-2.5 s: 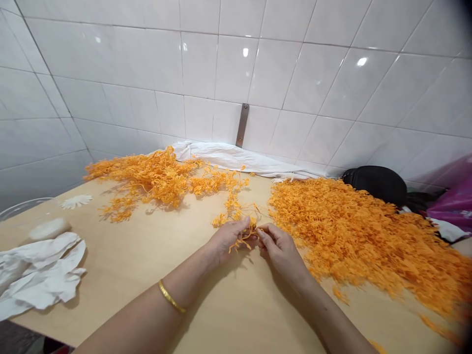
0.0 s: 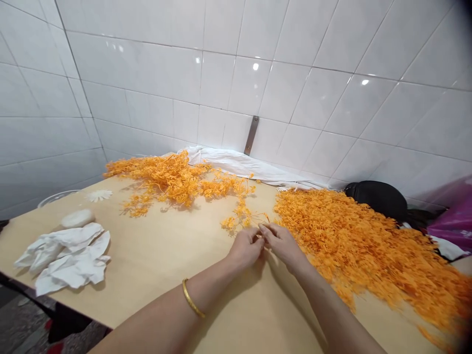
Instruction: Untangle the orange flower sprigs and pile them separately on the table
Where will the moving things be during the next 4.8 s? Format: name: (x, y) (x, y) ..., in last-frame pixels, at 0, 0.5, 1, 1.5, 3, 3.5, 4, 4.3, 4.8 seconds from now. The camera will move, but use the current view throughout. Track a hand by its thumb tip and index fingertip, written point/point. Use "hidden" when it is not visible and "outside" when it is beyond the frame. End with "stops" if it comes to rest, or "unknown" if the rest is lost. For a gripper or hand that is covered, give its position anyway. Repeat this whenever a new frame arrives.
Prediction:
long branching orange flower sprig: (260, 237) (255, 235) (252, 241) (252, 241) (255, 241) (256, 239) (249, 236) (261, 240) (257, 244)
small orange flower tuft: hidden hidden hidden hidden (262, 243) (270, 261) (336, 279) hidden hidden
right hand: (260, 226)/(261, 238) (260, 224)/(265, 233) (267, 242)/(259, 236) (269, 231)/(263, 229) (254, 242)/(264, 255) (266, 262)/(280, 282) (337, 263)/(344, 285) (279, 251)/(279, 259) (254, 236)/(255, 239)

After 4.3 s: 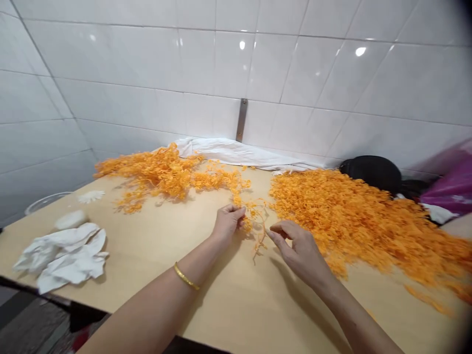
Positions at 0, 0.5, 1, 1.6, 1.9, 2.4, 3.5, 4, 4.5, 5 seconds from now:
long branching orange flower sprig: (254, 222) (251, 227) (249, 228) (249, 227) (248, 224) (247, 219) (249, 221) (243, 224) (248, 226) (240, 244)
left hand: (247, 207)/(243, 214) (248, 207)/(243, 214) (251, 209)/(245, 219) (246, 205)/(242, 214) (247, 207)/(241, 216) (243, 215)/(240, 210) (239, 206)/(236, 207) (242, 207)/(237, 207) (247, 210)/(243, 209) (246, 207)/(240, 213)
right hand: (270, 231)/(271, 239) (247, 220)/(248, 222) (251, 216)/(259, 227) (258, 219)/(258, 225) (248, 221)/(253, 230) (308, 245)/(303, 241) (249, 210)/(251, 213) (237, 213)/(245, 218) (245, 209)/(248, 204) (243, 221)/(237, 226)

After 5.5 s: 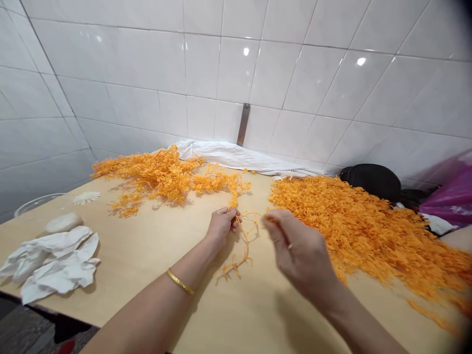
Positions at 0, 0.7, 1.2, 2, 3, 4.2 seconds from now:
long branching orange flower sprig: (242, 246) (222, 228) (223, 236) (223, 231) (254, 259) (247, 256)
left hand: (239, 207)/(239, 213) (223, 199)/(220, 196) (225, 196)/(229, 204) (224, 195)/(224, 201) (262, 225)/(259, 240) (255, 213)/(254, 227)
right hand: (269, 228)/(258, 224) (305, 266)/(296, 247) (288, 226)/(295, 225) (281, 226)/(280, 230) (281, 205)/(281, 215) (300, 199)/(291, 210)

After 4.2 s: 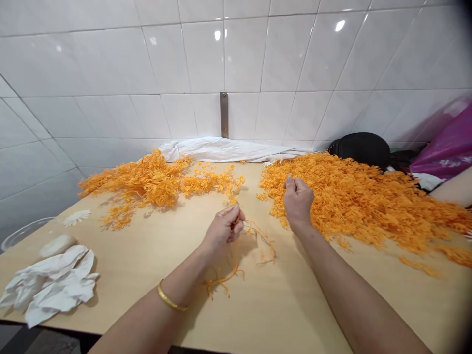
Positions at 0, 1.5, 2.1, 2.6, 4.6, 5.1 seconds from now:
long branching orange flower sprig: (240, 248) (231, 239) (243, 233) (230, 236) hidden hidden
left hand: (243, 205)/(244, 219) (236, 213)/(236, 215) (250, 210)/(250, 209) (250, 208)/(250, 212) (261, 187)/(257, 193) (245, 197)/(241, 199)
right hand: (286, 183)/(280, 195) (242, 231)/(233, 238) (252, 206)/(252, 198) (274, 192)/(273, 205) (255, 214)/(243, 212) (246, 218)/(240, 214)

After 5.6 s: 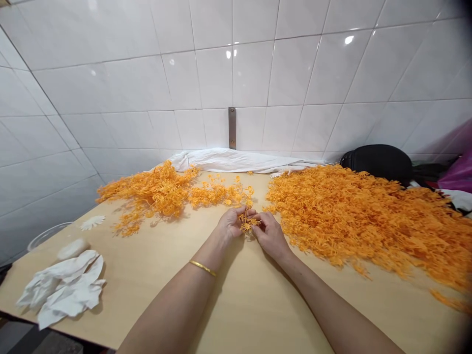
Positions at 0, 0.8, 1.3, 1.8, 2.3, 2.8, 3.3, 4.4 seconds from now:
small tangled orange flower sprig: (248, 222) (248, 223) (235, 212) (249, 220) (237, 215) (254, 218) (254, 222) (250, 218)
left hand: (247, 207)/(250, 208) (247, 205)/(250, 207) (232, 194)/(231, 200) (244, 199)/(247, 202) (236, 199)/(238, 203) (253, 207)/(259, 209) (254, 208)/(254, 215) (250, 206)/(259, 208)
right hand: (255, 227)/(250, 221) (252, 219)/(251, 223) (249, 229)/(250, 236) unknown

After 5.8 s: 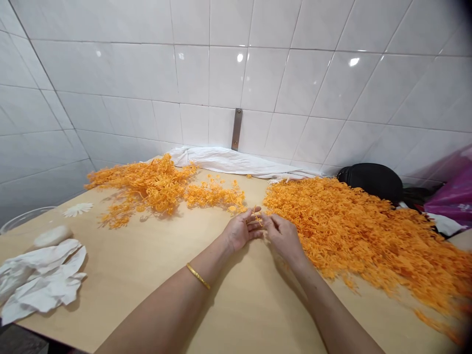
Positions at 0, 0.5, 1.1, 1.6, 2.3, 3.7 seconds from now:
small tangled orange flower sprig: (257, 219) (259, 218) (245, 215) (253, 219) (245, 220) (239, 215)
left hand: (252, 209)/(261, 209) (256, 212)/(264, 216) (239, 200)/(245, 207) (250, 212)/(253, 211) (245, 210)/(246, 210) (239, 207)/(241, 207)
right hand: (262, 217)/(262, 230) (267, 213)/(262, 226) (265, 216)/(263, 227) (256, 222)/(254, 217) (260, 220)/(261, 225) (253, 231)/(255, 240)

